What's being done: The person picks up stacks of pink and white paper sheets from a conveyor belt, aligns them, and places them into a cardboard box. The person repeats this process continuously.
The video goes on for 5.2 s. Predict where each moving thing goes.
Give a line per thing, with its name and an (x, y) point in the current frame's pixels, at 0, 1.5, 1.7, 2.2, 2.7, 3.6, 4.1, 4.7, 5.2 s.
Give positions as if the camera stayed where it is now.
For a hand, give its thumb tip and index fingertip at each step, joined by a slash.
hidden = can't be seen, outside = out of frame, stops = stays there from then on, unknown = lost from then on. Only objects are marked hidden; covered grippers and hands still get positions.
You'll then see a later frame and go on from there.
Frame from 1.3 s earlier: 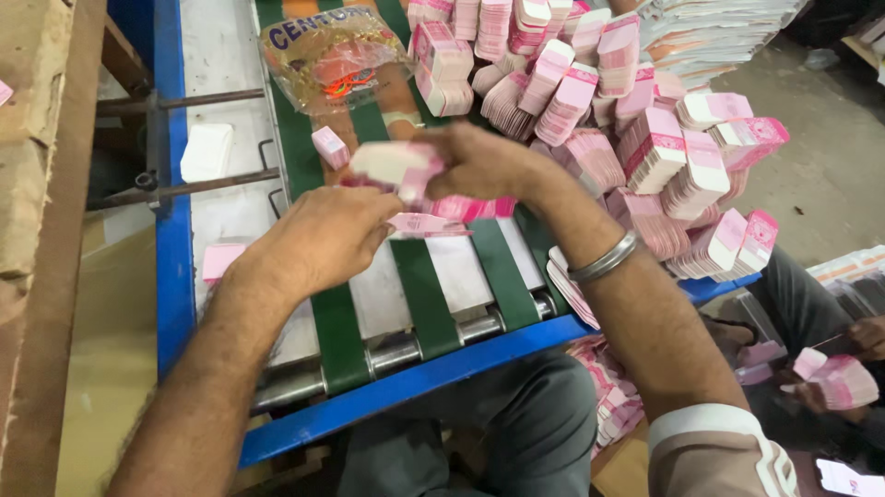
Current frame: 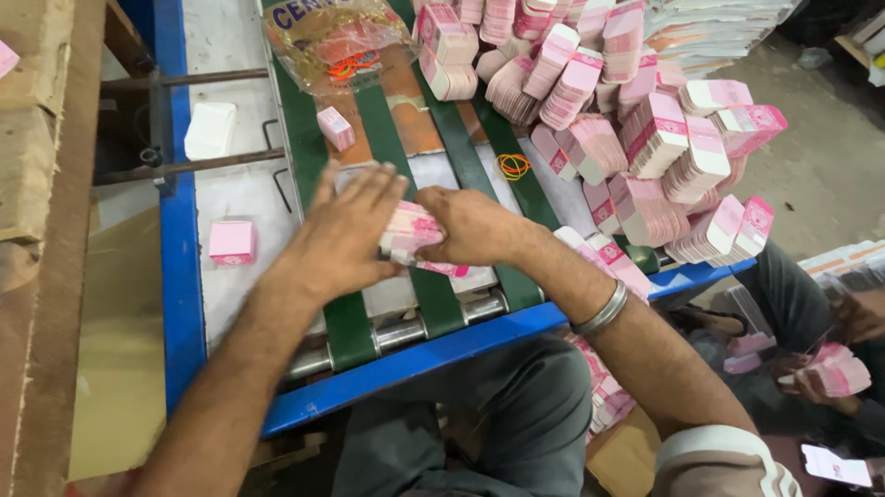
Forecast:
thick stack of pink and white paper sheets: (412, 235) (436, 230) (421, 231) (420, 231) (405, 235) (400, 229) (404, 233) (413, 237) (412, 235)
left hand: (400, 266)/(402, 174) (404, 255)/(411, 198) (391, 270)/(402, 180) (392, 272)/(400, 163) (384, 281)/(372, 162) (378, 237)/(369, 164) (343, 218)/(375, 179) (364, 222)/(380, 178) (425, 276)/(410, 202)
right hand: (420, 259)/(423, 213) (447, 261)/(463, 192) (441, 270)/(466, 189) (427, 264)/(472, 172) (420, 267)/(435, 196) (425, 275)/(454, 191) (421, 283)/(446, 200) (419, 287)/(460, 189) (418, 284)/(463, 189)

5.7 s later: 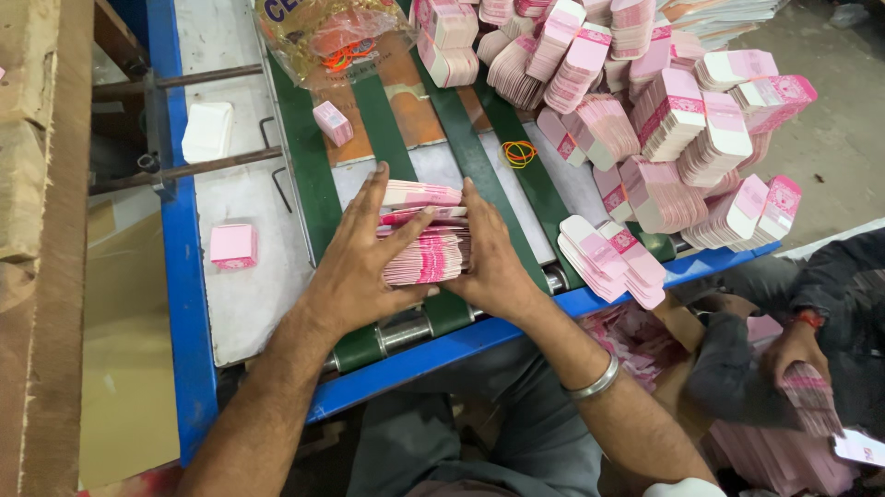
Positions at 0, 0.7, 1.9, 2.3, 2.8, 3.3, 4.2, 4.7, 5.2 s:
thick stack of pink and white paper sheets: (420, 235) (428, 235) (432, 237) (436, 245) (441, 252) (445, 255) stops
left hand: (433, 296)/(437, 210) (417, 268)/(421, 226) (411, 251)/(418, 225) (413, 270)/(421, 232) (411, 266)/(425, 237) (416, 269)/(429, 237) (416, 271)/(426, 245) (419, 274)/(430, 247) (423, 272)/(433, 250)
right hand: (438, 279)/(471, 181) (456, 255)/(451, 210) (431, 192)/(445, 204) (437, 199)/(432, 185) (439, 214)/(430, 203) (450, 202)/(452, 193) (461, 216)/(451, 208) (471, 216)/(467, 198) (476, 192)/(477, 179)

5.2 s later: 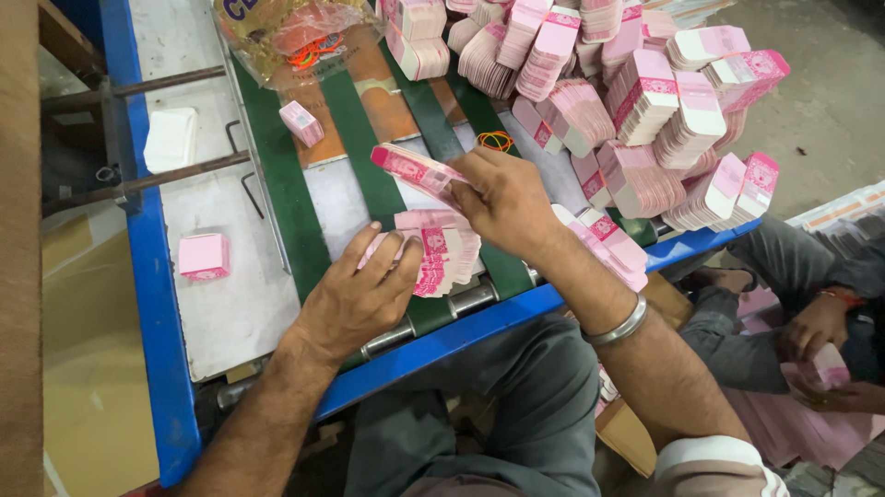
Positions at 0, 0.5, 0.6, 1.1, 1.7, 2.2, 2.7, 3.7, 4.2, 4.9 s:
thick stack of pink and white paper sheets: (429, 253) (428, 256) (425, 257) (426, 252) (429, 243) (424, 241) (323, 187) (410, 258) (394, 246) (399, 246)
left hand: (404, 273)/(412, 250) (397, 258)/(402, 238) (400, 261)/(406, 234) (400, 266)/(405, 248) (393, 257)/(398, 231) (393, 258)/(399, 230) (288, 239)/(268, 193) (382, 291)/(378, 249) (394, 281)/(353, 188) (376, 280)/(349, 196)
right hand: (453, 187)/(454, 174) (434, 212)/(434, 197) (428, 216)/(425, 199) (435, 200)/(432, 190) (462, 168)/(462, 155) (470, 198)/(471, 177) (519, 145)/(526, 126) (434, 261)/(412, 239) (421, 280)/(416, 239) (419, 284)/(421, 244)

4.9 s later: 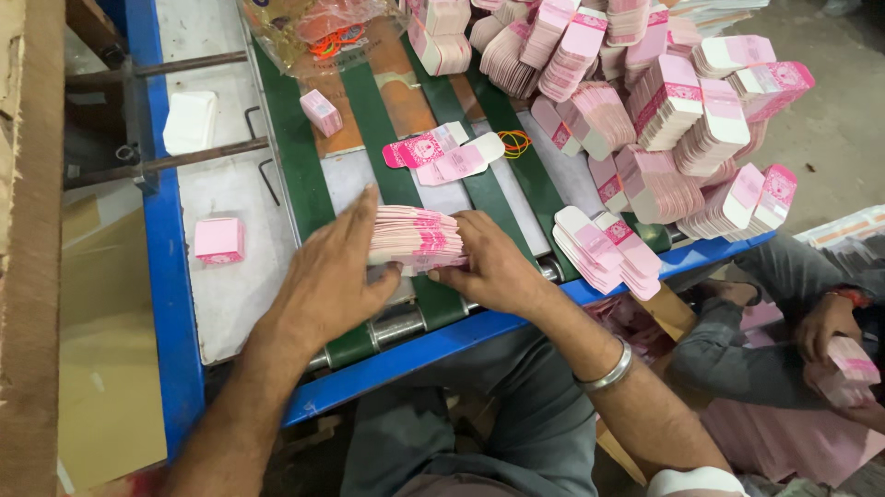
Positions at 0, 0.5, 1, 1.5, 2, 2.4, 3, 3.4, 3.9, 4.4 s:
thick stack of pink and white paper sheets: (413, 239) (430, 253) (434, 262) (428, 261) (427, 252) (438, 261) (448, 272) (450, 278) (424, 270) (440, 274)
single pink and white paper sheet: (423, 145) (423, 145) (416, 150) (416, 143) (394, 202) (425, 205) (445, 213) (452, 218) (431, 208) (440, 225)
single pink and white paper sheet: (460, 160) (460, 160) (443, 171) (431, 156) (410, 209) (432, 216) (447, 219) (452, 223) (528, 215) (434, 203)
left hand: (389, 271)/(367, 186) (428, 292)/(420, 224) (424, 293)/(413, 251) (419, 291)/(410, 240) (408, 245)/(412, 223) (420, 251)/(424, 237) (426, 257)/(437, 240) (432, 262)/(444, 248) (404, 250)/(411, 239) (418, 259)/(424, 245)
right hand: (432, 278)/(436, 238) (436, 284)/(439, 248) (460, 192)/(444, 143) (475, 149)/(475, 143) (466, 242)/(451, 217) (482, 267)/(467, 232) (487, 268)/(476, 243) (483, 268)/(483, 254) (581, 253)/(570, 237) (467, 231)/(461, 212)

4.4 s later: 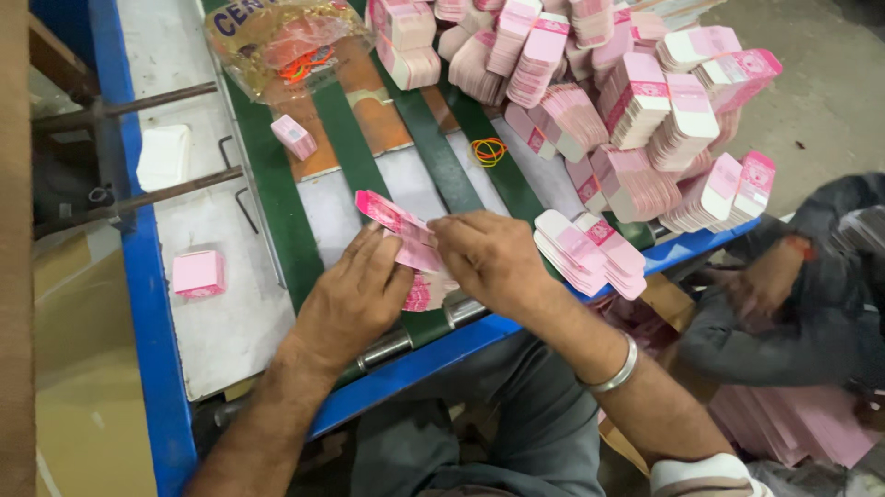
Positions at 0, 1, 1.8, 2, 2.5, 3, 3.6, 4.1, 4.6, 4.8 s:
thick stack of pink and white paper sheets: (419, 290) (415, 284) (418, 267) (417, 268) (417, 274) (405, 216) (399, 221) (404, 217) (412, 212) (409, 210)
thin stack of pink and white paper sheets: (589, 254) (589, 254) (589, 254) (589, 254) (589, 254) (589, 254) (589, 254) (567, 233) (550, 249) (509, 250)
single pink and white paper sheet: (402, 222) (389, 221) (454, 195) (442, 194) hidden hidden hidden hidden hidden hidden
left hand: (396, 277)/(400, 262) (398, 272)/(400, 256) (396, 262)/(397, 257) (394, 264)/(396, 257) (390, 258)/(386, 255) (401, 249)/(390, 199) (393, 246)/(374, 210) (398, 244)/(378, 205) (405, 236)/(379, 196) (407, 234)/(378, 196)
right hand: (441, 246)/(433, 227) (424, 260)/(405, 232) (502, 210)/(483, 172) (484, 213)/(470, 177) (395, 233)/(394, 229) (427, 240)/(411, 179) (429, 254)/(429, 172) (560, 272)/(585, 222) (577, 271)/(573, 248) (531, 263)/(525, 238)

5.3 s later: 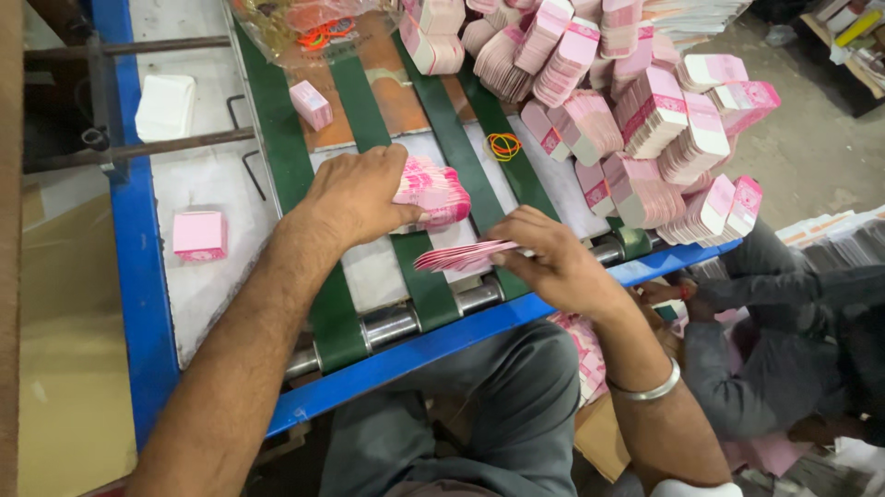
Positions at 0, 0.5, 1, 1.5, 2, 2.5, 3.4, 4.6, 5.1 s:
thick stack of pink and white paper sheets: (426, 193) (421, 186) (427, 195) (415, 208) (429, 203) (421, 196) (446, 181) (410, 200) (411, 206)
thin stack of pink and white paper sheets: (467, 255) (427, 216) (434, 217) hidden hidden hidden hidden hidden hidden
left hand: (419, 215)/(391, 169) (420, 201)/(389, 174) (412, 231)/(405, 173) (414, 239)/(411, 143) (409, 239)/(411, 174) (417, 232)/(413, 123) (431, 221)/(428, 149) (396, 240)/(375, 138) (397, 233)/(396, 163)
right hand: (500, 260)/(489, 242) (436, 229)/(434, 205) (430, 228)/(446, 153) (437, 245)/(424, 168) (426, 236)/(431, 171) (426, 232)/(431, 177) (448, 228)/(454, 160) (423, 248)/(447, 168) (422, 247)/(440, 173)

